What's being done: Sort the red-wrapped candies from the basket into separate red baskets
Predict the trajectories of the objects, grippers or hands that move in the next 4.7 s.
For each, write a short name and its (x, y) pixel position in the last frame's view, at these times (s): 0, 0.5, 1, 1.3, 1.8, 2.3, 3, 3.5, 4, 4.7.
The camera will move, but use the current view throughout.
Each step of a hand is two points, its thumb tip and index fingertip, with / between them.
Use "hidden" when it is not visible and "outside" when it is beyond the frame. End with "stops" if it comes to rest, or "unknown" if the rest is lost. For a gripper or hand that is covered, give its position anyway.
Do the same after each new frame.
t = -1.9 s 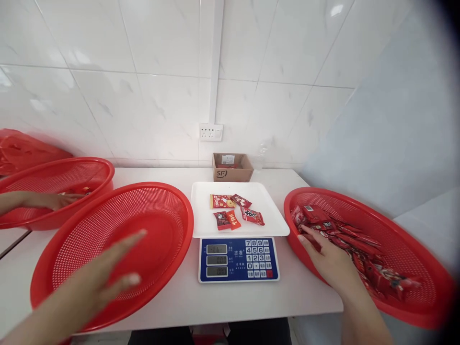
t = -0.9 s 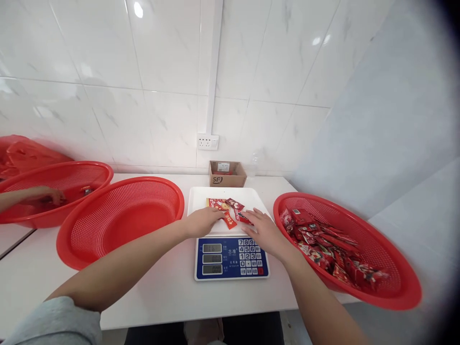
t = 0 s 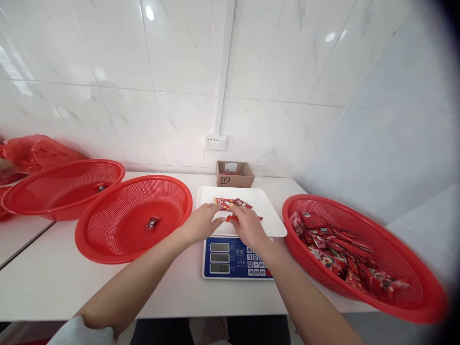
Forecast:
small orange-red candy: (231, 218) (220, 218) (160, 226) (160, 226) (160, 226) (160, 226) hidden hidden hidden hidden
red candy with white lettering: (258, 218) (251, 224) (251, 217) (226, 224) (198, 221) (174, 219) stops
dark red candy packet: (242, 204) (242, 204) (242, 204) (242, 204) (241, 202) (244, 214) (200, 219) (164, 224) stops
red candy packet with gold ends: (224, 203) (224, 203) (224, 203) (224, 203) (224, 203) (224, 203) (222, 204) (230, 222) (235, 233) (230, 237)
left hand: (225, 218)/(227, 209) (214, 210)/(212, 219) (216, 216)/(215, 218) (228, 219)/(230, 215) (176, 209)/(175, 203) (228, 222)/(228, 214) (178, 211)/(178, 204) (232, 213)/(229, 204) (240, 239)/(232, 215) (239, 242)/(230, 228)
right hand: (234, 219)/(226, 211) (241, 219)/(237, 214) (253, 217)/(248, 221) (234, 238)/(227, 241) (242, 203)/(242, 204) (248, 219)/(241, 215) (225, 212)/(223, 201) (246, 224)/(232, 215) (242, 230)/(241, 218) (238, 233)/(241, 223)

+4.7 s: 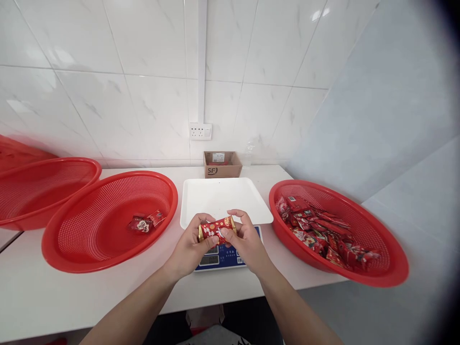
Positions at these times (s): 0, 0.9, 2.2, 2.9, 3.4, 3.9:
red perforated plastic basket: (111, 219) (108, 217) (118, 186) stops
red candy packet with gold ends: (217, 229) (144, 185) stops
large red and white candy packet: hidden hidden hidden hidden (297, 203) (225, 195)
dark red candy packet: hidden hidden hidden hidden (306, 190) (235, 183)
left hand: (222, 236)/(214, 222) (152, 234)/(155, 221) (169, 225)/(169, 224) (171, 228)/(173, 227) stops
right hand: (222, 226)/(226, 216) (295, 225)/(288, 216) (295, 213)/(291, 213) unknown

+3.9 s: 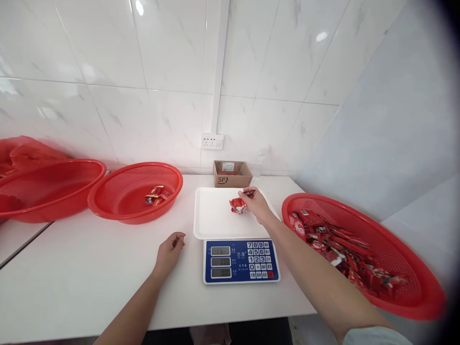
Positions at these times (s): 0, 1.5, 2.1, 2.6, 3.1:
large red and white candy packet: (238, 205) (231, 215) (232, 215) (227, 213) (225, 212)
dark red candy packet: (249, 194) (241, 206) (250, 212) (255, 213) (255, 213)
right hand: (239, 190)/(243, 191) (235, 208)/(238, 204) (253, 205)/(254, 198) (234, 224)/(227, 213) (303, 235)/(297, 224)

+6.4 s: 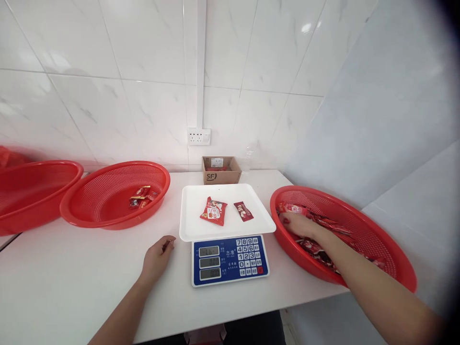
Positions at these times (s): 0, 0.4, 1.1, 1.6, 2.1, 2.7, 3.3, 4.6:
red candy with white lettering: hidden (252, 210) (220, 195) stops
small orange-red candy: hidden hidden (234, 220) (232, 212) (233, 216) (234, 248) (244, 262) (239, 222)
left hand: (171, 243)/(174, 241) (171, 242)/(174, 240) (171, 243)/(174, 241) (171, 243)/(174, 241) (163, 241)/(164, 236) (235, 248)/(231, 249) (253, 262)/(242, 279) (214, 239)/(216, 244)

